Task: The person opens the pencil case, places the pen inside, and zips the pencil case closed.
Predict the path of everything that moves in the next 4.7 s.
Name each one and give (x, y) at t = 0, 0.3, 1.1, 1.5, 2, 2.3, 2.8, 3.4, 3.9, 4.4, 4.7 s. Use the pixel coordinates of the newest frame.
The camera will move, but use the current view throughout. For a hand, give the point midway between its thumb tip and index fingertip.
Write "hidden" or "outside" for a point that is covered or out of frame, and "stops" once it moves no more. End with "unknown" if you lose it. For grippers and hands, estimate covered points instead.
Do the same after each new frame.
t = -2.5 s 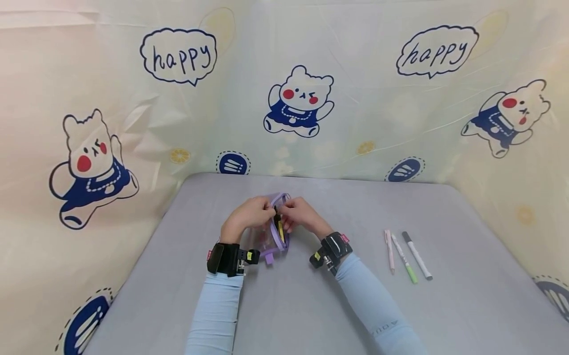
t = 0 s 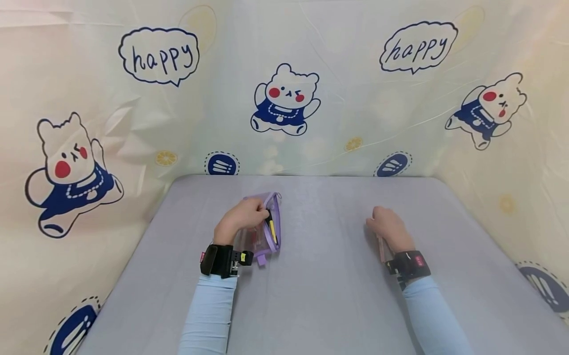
pink pen: (381, 248) (383, 248) (377, 247) (372, 244) (363, 240) (353, 239) (348, 239) (324, 229) (308, 223) (295, 221) (287, 221)
right hand: (365, 221) (369, 225) (366, 226) (363, 222) (352, 219) (342, 216) (335, 216) (315, 207) (300, 201) (287, 200) (281, 199)

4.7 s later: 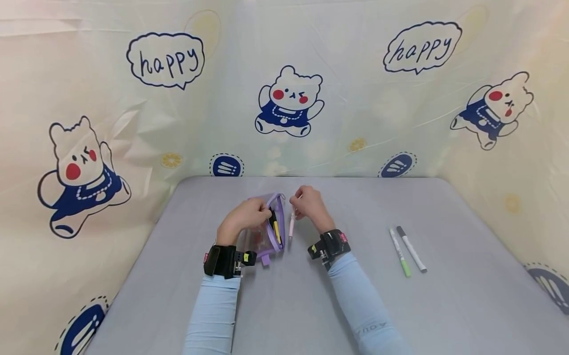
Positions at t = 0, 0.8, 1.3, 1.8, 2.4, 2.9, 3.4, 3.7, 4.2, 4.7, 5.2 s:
pink pen: (292, 222) (271, 218) hidden hidden hidden hidden hidden hidden hidden hidden hidden
right hand: (285, 200) (270, 205) (277, 205) (290, 208) (305, 210) (323, 213) (344, 216) (355, 219) (369, 225) (380, 231) (381, 237)

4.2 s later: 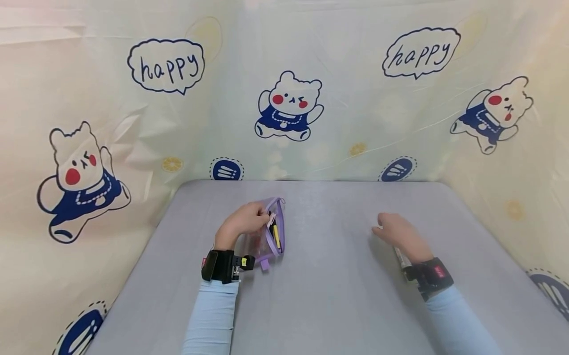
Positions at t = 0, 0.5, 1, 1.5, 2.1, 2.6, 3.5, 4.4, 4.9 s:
white pen with green cap: (399, 257) (399, 257) (399, 259) (401, 257) (392, 252) (382, 246) (356, 236) (343, 236) (335, 235)
right hand: (369, 229) (380, 235) (381, 241) (377, 240) (370, 233) (360, 229) (336, 223) (324, 222) (317, 224)

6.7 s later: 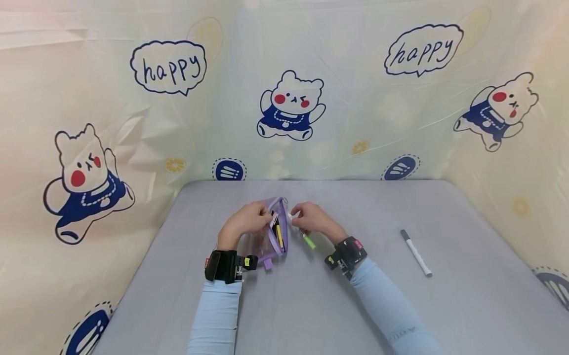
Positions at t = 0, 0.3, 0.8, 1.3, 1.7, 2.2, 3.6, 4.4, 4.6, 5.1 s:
white pen with green cap: (301, 232) (294, 230) (284, 229) (275, 231) (263, 241) hidden hidden hidden hidden hidden
right hand: (284, 219) (276, 219) (268, 215) (262, 218) (263, 221) (274, 220) (319, 235) (347, 241) (352, 241) (371, 237)

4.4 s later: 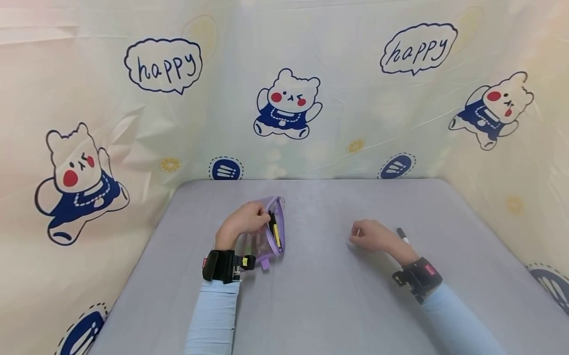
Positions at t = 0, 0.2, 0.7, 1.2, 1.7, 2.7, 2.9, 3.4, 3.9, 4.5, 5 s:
white marker with black cap: (410, 248) (410, 248) (410, 248) (410, 248) (410, 251) (401, 244) (397, 242) (384, 235) (368, 228) (358, 226) (353, 224)
right hand: (344, 240) (349, 240) (368, 235) (383, 229) (391, 235) (386, 232) (381, 230) (368, 223) (354, 217) (345, 215) (339, 213)

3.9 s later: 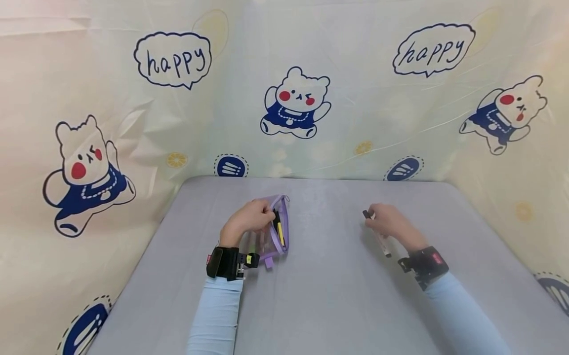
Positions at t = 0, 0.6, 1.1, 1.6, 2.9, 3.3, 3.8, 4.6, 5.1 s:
white marker with black cap: (378, 235) (368, 232) (362, 230) (348, 226) (308, 224) (302, 224) (292, 225) (280, 225) hidden
right hand: (361, 221) (352, 218) (346, 216) (333, 213) (293, 212) (287, 212) (278, 214) (269, 211) (275, 212)

